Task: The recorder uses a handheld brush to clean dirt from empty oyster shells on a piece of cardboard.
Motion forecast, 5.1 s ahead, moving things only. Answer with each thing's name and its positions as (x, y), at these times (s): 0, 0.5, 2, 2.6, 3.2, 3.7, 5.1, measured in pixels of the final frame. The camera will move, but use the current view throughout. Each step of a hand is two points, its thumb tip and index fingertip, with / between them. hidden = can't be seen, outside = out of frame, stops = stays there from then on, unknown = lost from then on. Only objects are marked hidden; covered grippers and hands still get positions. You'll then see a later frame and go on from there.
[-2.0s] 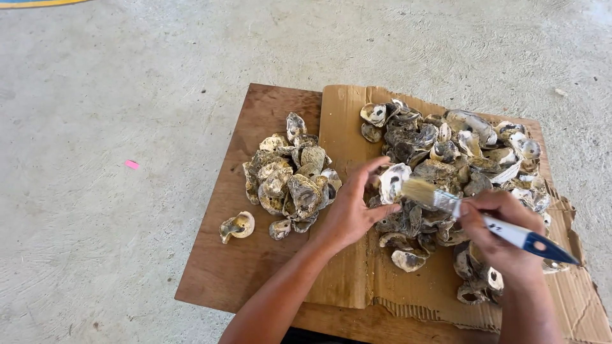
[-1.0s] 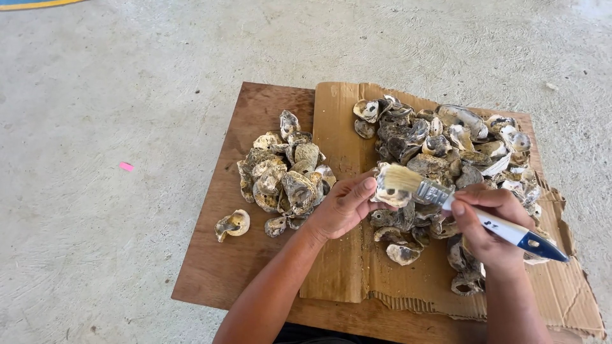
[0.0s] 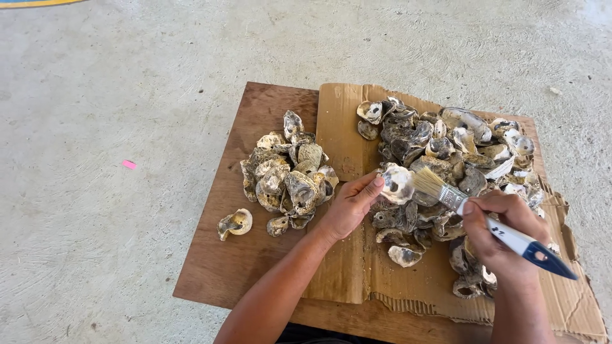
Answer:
white and blue paintbrush: (483, 217) (474, 212) (470, 212) (480, 214) (499, 210) (460, 220) (463, 229)
rough oyster shell with white interior: (396, 183) (393, 179) (395, 190) (381, 183) (386, 180) (381, 188) (381, 188)
left hand: (377, 180)/(393, 176) (374, 174)/(389, 172) (394, 205)/(389, 177) (374, 182)/(384, 167) (391, 197)/(387, 163) (385, 208)/(392, 174) (399, 208)/(405, 206)
right hand: (474, 202)/(480, 211) (461, 198)/(468, 202) (456, 198)/(464, 203) (469, 202)/(477, 208) (496, 201)/(504, 214) (447, 210)/(454, 216) (449, 225)/(456, 227)

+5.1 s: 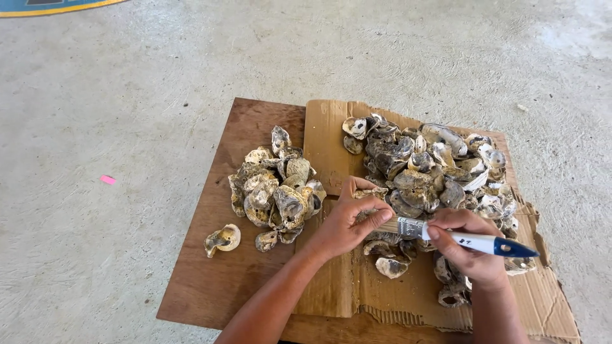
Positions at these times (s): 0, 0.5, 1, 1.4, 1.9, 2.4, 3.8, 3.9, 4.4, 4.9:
white and blue paintbrush: (447, 236) (481, 216) (471, 210) (455, 216) (452, 220) (452, 216) (440, 232) (438, 228) (461, 224) (446, 217)
rough oyster shell with white interior: (370, 197) (367, 193) (372, 191) (373, 197) (377, 198) (374, 196) (382, 190) (378, 187) (373, 188) (373, 191)
left hand: (387, 217)/(392, 214) (378, 202)/(376, 200) (387, 213)/(376, 179) (388, 218)/(383, 182) (390, 219)/(386, 182) (387, 218)/(384, 183) (385, 218)/(383, 185) (384, 216)/(382, 184) (382, 210)/(372, 175) (379, 211)/(375, 180)
right hand: (434, 232)/(440, 233) (482, 218)/(483, 208) (478, 215)/(467, 199) (446, 215)/(448, 214) (445, 213)/(449, 216) (444, 212)/(447, 213) (429, 232)/(434, 236) (426, 225)/(432, 227) (455, 218)/(459, 222) (440, 208)/(446, 214)

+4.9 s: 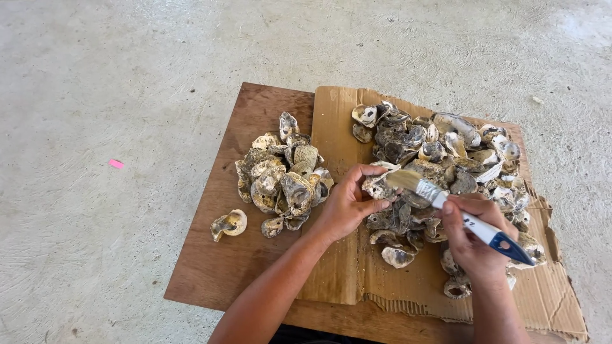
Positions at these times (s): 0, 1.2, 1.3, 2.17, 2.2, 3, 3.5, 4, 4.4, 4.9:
white and blue paintbrush: (456, 211) (465, 213) (463, 224) (482, 206) (489, 206) (474, 221) (476, 226) (471, 226) (484, 216) (466, 221)
rough oyster shell with white interior: (381, 183) (381, 184) (381, 180) (386, 179) (385, 179) (393, 186) (389, 189) (388, 193) (391, 192) (394, 183)
left hand: (386, 204)/(382, 172) (386, 204)/(383, 173) (384, 204)/(382, 172) (381, 192)/(377, 160) (380, 191)/(375, 158) (377, 199)/(382, 183) stops
right hand: (450, 203)/(456, 208) (456, 202)/(465, 205) (460, 222)/(466, 228) (479, 200)/(478, 205) (487, 200)/(484, 206) (468, 219)/(470, 218) (469, 223)/(471, 228) (464, 222)/(468, 228) (479, 205)/(484, 213) (456, 220)/(458, 211)

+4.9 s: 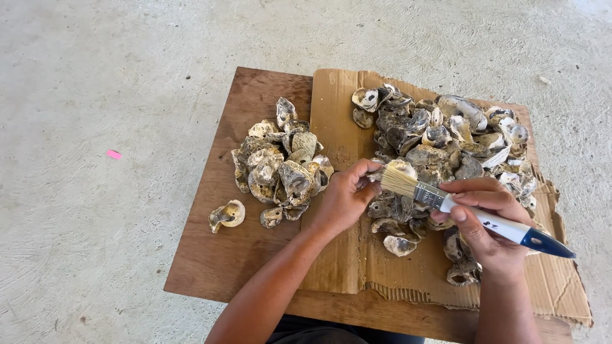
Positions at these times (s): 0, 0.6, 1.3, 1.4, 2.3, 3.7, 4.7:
white and blue paintbrush: (469, 210) (491, 207) (493, 211) (477, 220) (458, 228) (444, 226) (469, 209)
rough oyster shell with white interior: (395, 172) (398, 181) (397, 180) (393, 179) (386, 164) (385, 166) (380, 172)
right hand: (458, 209)/(460, 200) (485, 195)/(481, 201) (490, 197)/(488, 210) (474, 217)/(474, 226) (454, 210)/(462, 219) (432, 218)/(442, 224) (467, 197)/(469, 210)

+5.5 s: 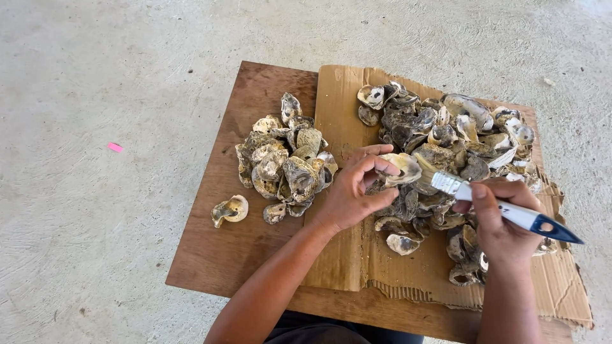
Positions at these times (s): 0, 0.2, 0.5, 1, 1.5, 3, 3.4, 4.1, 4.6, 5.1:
white and blue paintbrush: (486, 201) (486, 203) (476, 216) (471, 221) (466, 219) (495, 199) (500, 190) (501, 195) (470, 216) (450, 229)
rough oyster shell with white interior: (399, 169) (391, 165) (397, 170) (392, 180) (393, 177) (305, 151) (303, 157) stops
small oval oyster shell: (385, 210) (385, 210) (385, 210) (385, 210) (385, 210) (385, 210) (389, 203) (395, 190) (389, 188) (389, 185)
left hand: (397, 192)/(397, 173) (400, 188)/(384, 148) (398, 196)/(393, 147) (388, 200)/(394, 158) (388, 198)/(391, 160) (325, 168)/(343, 151) (412, 225)/(404, 202) (383, 188)/(381, 174) (392, 208)/(393, 169) (390, 204)/(390, 169)
right hand: (481, 190)/(482, 199) (480, 195)/(481, 199) (478, 210)/(477, 213) (465, 207)/(471, 221) (458, 211)/(461, 218) (489, 190)/(494, 202) (488, 199)/(498, 185) (497, 200)/(495, 185) (464, 216)/(462, 211) (442, 228)/(444, 229)

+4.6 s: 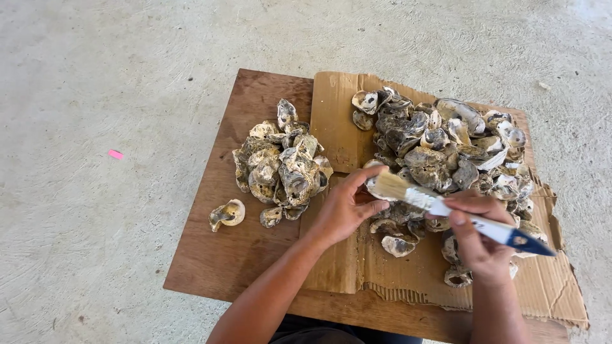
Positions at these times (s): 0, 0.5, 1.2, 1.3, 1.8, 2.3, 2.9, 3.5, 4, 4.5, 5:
white and blue paintbrush: (461, 214) (442, 227) (441, 219) (440, 226) (451, 229) (451, 222) (445, 219) (451, 219) (440, 218) (467, 212) (442, 217)
left hand: (386, 208)/(387, 169) (385, 203)/(384, 170) (389, 205)/(379, 175) (391, 206)/(379, 175) (390, 204)/(380, 174) (390, 204)/(384, 176) (390, 206)/(383, 177) (392, 207)/(384, 175) (391, 203)/(380, 175) (386, 197)/(377, 152) (383, 198)/(380, 162)
right hand: (455, 214)/(453, 209) (434, 226)/(437, 227) (427, 204)/(435, 211) (435, 214)/(440, 223) (447, 215)/(449, 221) (443, 214)/(448, 223) (435, 206)/(443, 212) (445, 208)/(449, 214) (431, 212)/(437, 212) (468, 205)/(484, 190) (429, 216)/(445, 209)

